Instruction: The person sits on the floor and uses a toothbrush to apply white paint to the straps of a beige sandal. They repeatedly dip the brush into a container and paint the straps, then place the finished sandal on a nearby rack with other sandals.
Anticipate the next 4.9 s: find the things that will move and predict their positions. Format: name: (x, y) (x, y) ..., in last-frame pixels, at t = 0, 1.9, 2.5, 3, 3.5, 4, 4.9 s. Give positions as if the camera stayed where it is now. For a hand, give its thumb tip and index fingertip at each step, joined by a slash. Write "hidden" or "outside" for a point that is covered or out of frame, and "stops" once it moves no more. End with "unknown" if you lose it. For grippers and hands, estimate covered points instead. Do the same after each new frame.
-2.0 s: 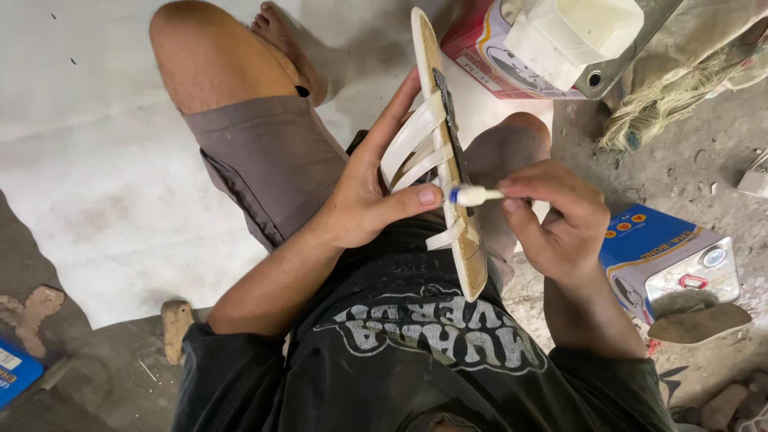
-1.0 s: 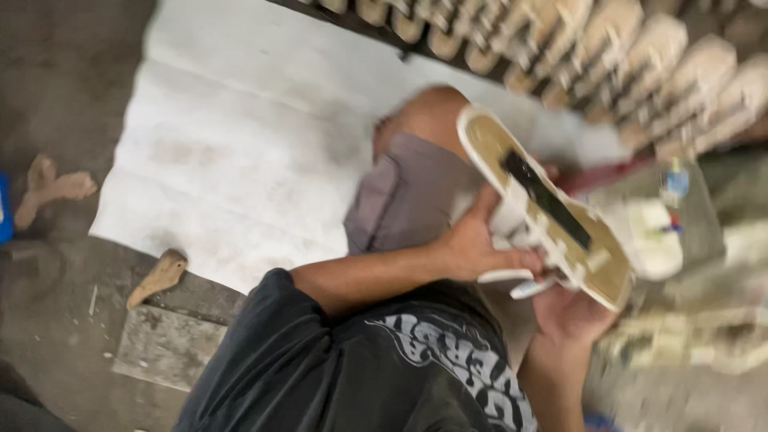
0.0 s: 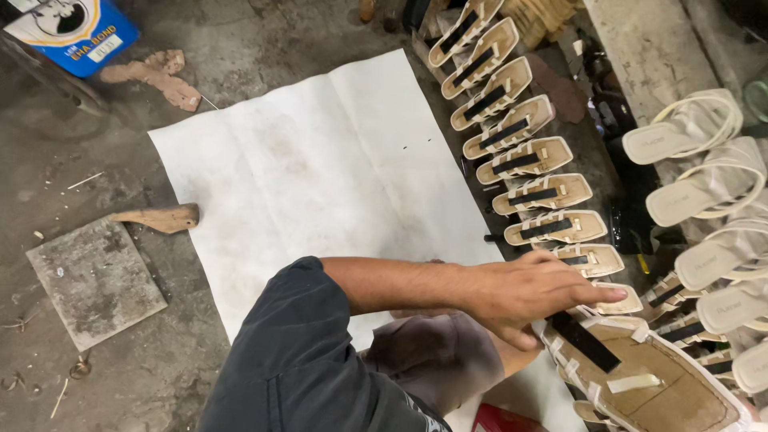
white and blue toothbrush: hidden (600, 354) (574, 425) outside outside outside outside
beige sandal with white straps: hidden outside (657, 244) outside (499, 404) (505, 402) outside
left hand: (525, 343)/(617, 296) outside (566, 278)/(551, 289) (547, 392)/(546, 383) (537, 380)/(525, 386) (514, 406)/(528, 372) outside
right hand: (666, 364)/(688, 368) (564, 338)/(576, 350) (543, 393)/(547, 404) outside outside outside outside

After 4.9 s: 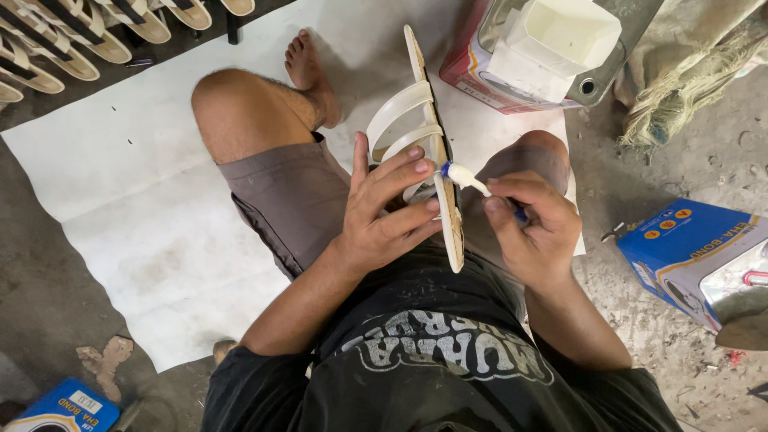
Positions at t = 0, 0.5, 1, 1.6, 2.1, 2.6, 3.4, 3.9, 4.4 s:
white and blue toothbrush: (487, 191) (490, 210) (492, 217) (486, 221) (610, 43) (614, 93) (499, 188) (516, 169) (502, 199)
beige sandal with white straps: (432, 150) (436, 151) (437, 159) (437, 191) (425, 195) (420, 173) (443, 193) (445, 214) (429, 219)
left hand: (450, 218)/(436, 205) (449, 221)/(428, 208) (449, 228)/(428, 183) (451, 250)/(427, 167) (369, 146)/(419, 144) (406, 185)/(375, 104) (447, 253)/(426, 163) (443, 255)/(436, 154) (424, 242)/(418, 141)
right hand: (490, 198)/(494, 184) (494, 213)/(496, 201) (491, 218)/(497, 210) (487, 222)/(494, 212) (602, 49)/(604, 36) (614, 101)/(616, 89) (494, 190)/(503, 178) (512, 173)/(520, 163) (501, 196)/(509, 185)

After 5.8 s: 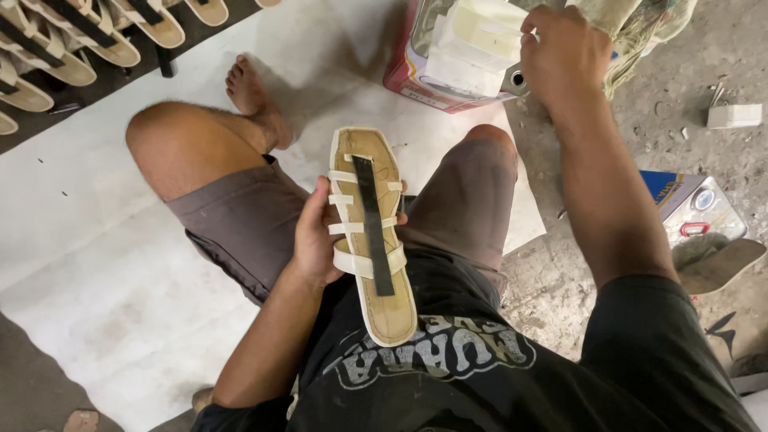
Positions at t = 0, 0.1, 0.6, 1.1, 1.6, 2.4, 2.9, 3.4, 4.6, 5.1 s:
white and blue toothbrush: (530, 34) (528, 17) (487, 129) (439, 198) (450, 191) (446, 207) (456, 212) (433, 259) (449, 193) (444, 211)
beige sandal with white straps: (372, 234) (377, 230) (388, 218) (386, 228) (391, 231) (379, 220) (384, 227) (368, 213) (383, 206) (375, 205)
left hand: (319, 175)/(385, 169) (328, 172)/(382, 162) (353, 184)/(346, 130) (357, 201)/(348, 137) (371, 214)/(361, 147) (352, 212)/(341, 146) (353, 208)/(348, 146) (316, 185)/(328, 137) (372, 219)/(330, 137) (365, 215)/(319, 138)
right hand: (528, 33)/(528, 28) (527, 26)/(526, 24) (497, 134)/(496, 125) (441, 196)/(443, 189) (455, 185)/(457, 178) (447, 207)/(448, 199) (458, 206)/(458, 199) (436, 240)/(435, 229) (457, 187)/(453, 176) (448, 207)/(446, 202)

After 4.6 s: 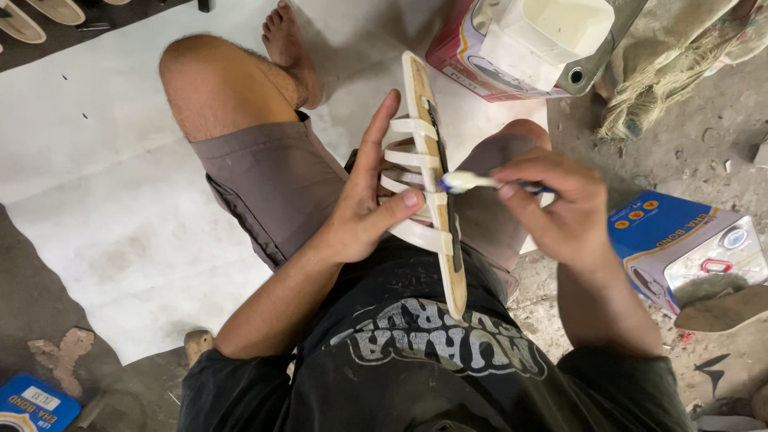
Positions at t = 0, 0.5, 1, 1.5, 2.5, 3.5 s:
white and blue toothbrush: (499, 184) (493, 202) (498, 196) (498, 213) (506, 217) (478, 229)
beige sandal with white straps: (432, 186) (426, 184) (430, 191) (416, 168) (398, 149) (478, 182)
left hand: (420, 197)/(388, 103) (415, 192)/(376, 102) (431, 240)/(377, 105) (434, 234)/(358, 97) (423, 211)/(336, 95) (426, 203)/(413, 120)
right hand: (509, 179)/(509, 167) (497, 198)/(498, 193) (502, 193)/(504, 187) (503, 213)/(506, 205) (513, 212)/(514, 206) (478, 207)/(502, 201)

